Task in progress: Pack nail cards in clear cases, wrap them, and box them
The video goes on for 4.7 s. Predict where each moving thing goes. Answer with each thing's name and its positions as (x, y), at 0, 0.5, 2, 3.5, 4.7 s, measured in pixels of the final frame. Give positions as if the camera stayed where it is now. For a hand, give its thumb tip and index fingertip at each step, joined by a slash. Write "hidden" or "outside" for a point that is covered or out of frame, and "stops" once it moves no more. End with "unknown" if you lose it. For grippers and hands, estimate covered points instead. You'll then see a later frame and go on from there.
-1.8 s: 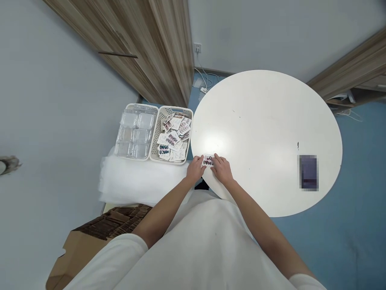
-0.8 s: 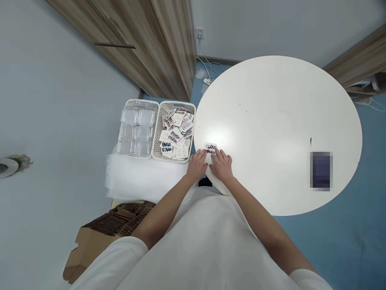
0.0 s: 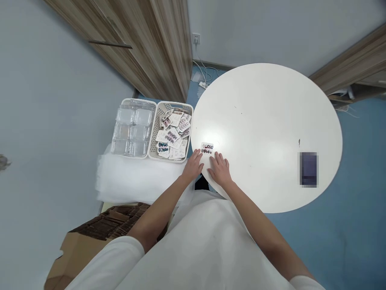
clear hinged plastic case: hidden hidden hidden (145, 137) (258, 205)
left hand: (203, 164)/(203, 155) (205, 181)/(204, 173) (149, 198)/(145, 183) (146, 150)/(132, 139) (252, 211)/(246, 193)
right hand: (210, 169)/(211, 158) (231, 193)/(228, 182) (171, 183)/(169, 174) (156, 134)/(160, 131) (271, 216)/(265, 202)

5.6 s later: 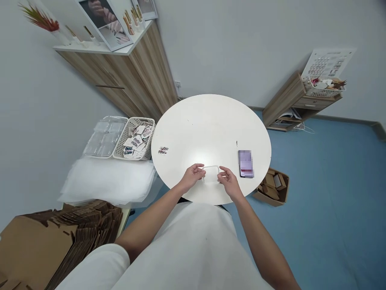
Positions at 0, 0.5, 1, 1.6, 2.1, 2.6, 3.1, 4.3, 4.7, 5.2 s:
clear hinged plastic case: (210, 175) (203, 172) (205, 174) (207, 174) (211, 175) (212, 173) (208, 171) (205, 170) (205, 163) (205, 160)
left hand: (206, 172)/(205, 168) (199, 169)/(201, 166) (199, 186)/(203, 164) (202, 187)/(203, 163) (207, 187)/(207, 165) (205, 186)/(204, 174) (204, 184)/(202, 174) (199, 183)/(196, 176) (201, 177)/(198, 170) (202, 175)/(198, 167)
right hand: (219, 175)/(220, 168) (211, 177)/(214, 171) (211, 181)/(214, 178) (211, 186)/(212, 174) (216, 187)/(217, 177) (222, 167)/(219, 167) (217, 177)/(217, 169) (209, 186)/(212, 177) (209, 176)/(211, 170) (208, 175)/(211, 168)

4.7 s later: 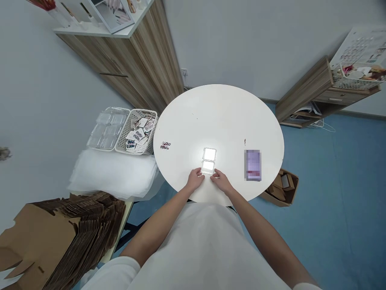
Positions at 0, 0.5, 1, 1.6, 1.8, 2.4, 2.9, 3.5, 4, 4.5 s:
white card of dark press-on nails: (165, 145) (165, 145) (165, 145) (165, 145) (165, 145) (166, 147) (166, 147) (166, 148) (171, 154) (187, 168)
left hand: (203, 177)/(200, 169) (204, 174)/(201, 165) (200, 174)/(195, 165) (159, 158)/(157, 150) (156, 155)/(158, 148) (160, 152)/(164, 142) (160, 151)/(165, 143) (161, 154)/(165, 142) (165, 160)/(170, 148) (179, 173)/(185, 160)
right hand: (211, 177)/(214, 169) (211, 175)/(215, 167) (212, 178)/(216, 170) (187, 169)/(189, 167) (175, 164)/(180, 159) (169, 153)/(173, 144) (170, 153)/(173, 144) (169, 156)/(172, 145) (174, 163)/(179, 150) (190, 177)/(195, 164)

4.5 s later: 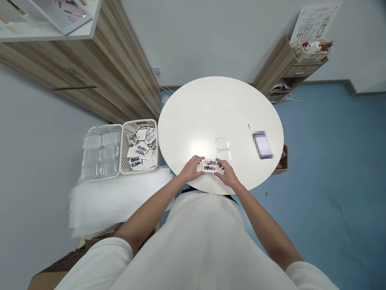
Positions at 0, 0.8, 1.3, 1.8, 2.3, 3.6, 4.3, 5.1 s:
white card of dark press-on nails: (210, 165) (226, 161) (224, 157) (224, 156) (224, 156) (225, 156) (224, 174) (223, 186)
clear hinged plastic case: (223, 150) (223, 150) (223, 150) (223, 150) (223, 150) (223, 152) (224, 169) (223, 179)
left hand: (204, 173)/(206, 159) (221, 169)/(220, 156) (220, 164)/(219, 153) (219, 164)/(219, 152) (219, 164)/(219, 152) (222, 164)/(219, 155) (217, 174)/(215, 167) (215, 186)/(214, 180)
right hand: (215, 173)/(216, 159) (231, 167)/(229, 156) (229, 163)/(227, 152) (229, 162)/(226, 151) (229, 161)/(226, 151) (229, 163)/(227, 150) (232, 183)/(233, 169) (233, 176)/(229, 164)

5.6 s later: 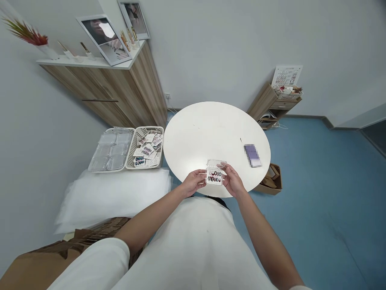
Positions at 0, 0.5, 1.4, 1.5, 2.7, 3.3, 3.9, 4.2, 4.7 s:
white card of dark press-on nails: (214, 176) (214, 172) (227, 167) (227, 167) (209, 162) (178, 154) (174, 151) stops
clear hinged plastic case: (215, 173) (214, 172) (226, 166) (226, 166) (209, 163) (178, 154) (174, 151) stops
left hand: (207, 175)/(207, 173) (207, 172)/(207, 171) (222, 173)/(219, 172) (222, 173)/(219, 172) (208, 173)/(202, 163) (179, 163)/(172, 155) (175, 159)/(169, 152) stops
right hand: (228, 167)/(221, 163) (225, 172)/(222, 167) (234, 170)/(232, 165) (234, 170)/(232, 165) (216, 166)/(215, 161) (184, 159)/(185, 152) (178, 157)/(180, 151) stops

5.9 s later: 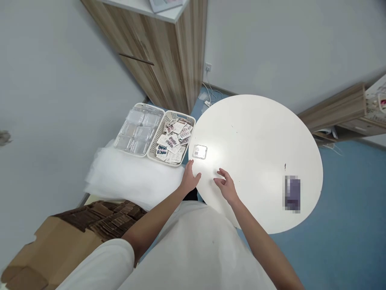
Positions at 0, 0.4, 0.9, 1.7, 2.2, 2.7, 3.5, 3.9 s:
white foam wrapping sheet: hidden hidden hidden (154, 184) (150, 173) (149, 177) (145, 183) (152, 185)
left hand: (200, 174)/(193, 160) (197, 194)/(195, 185) (172, 209)/(168, 200) (148, 181)/(149, 180) (148, 178)/(153, 175) (146, 182)/(148, 184) (145, 190)/(148, 189) (158, 196)/(156, 191)
right hand: (216, 180)/(219, 169) (221, 195)/(218, 188) (198, 199)/(196, 192) (155, 187)/(156, 173) (156, 189)/(149, 179) (152, 190)/(147, 180) (150, 184)/(148, 174) (166, 185)/(158, 183)

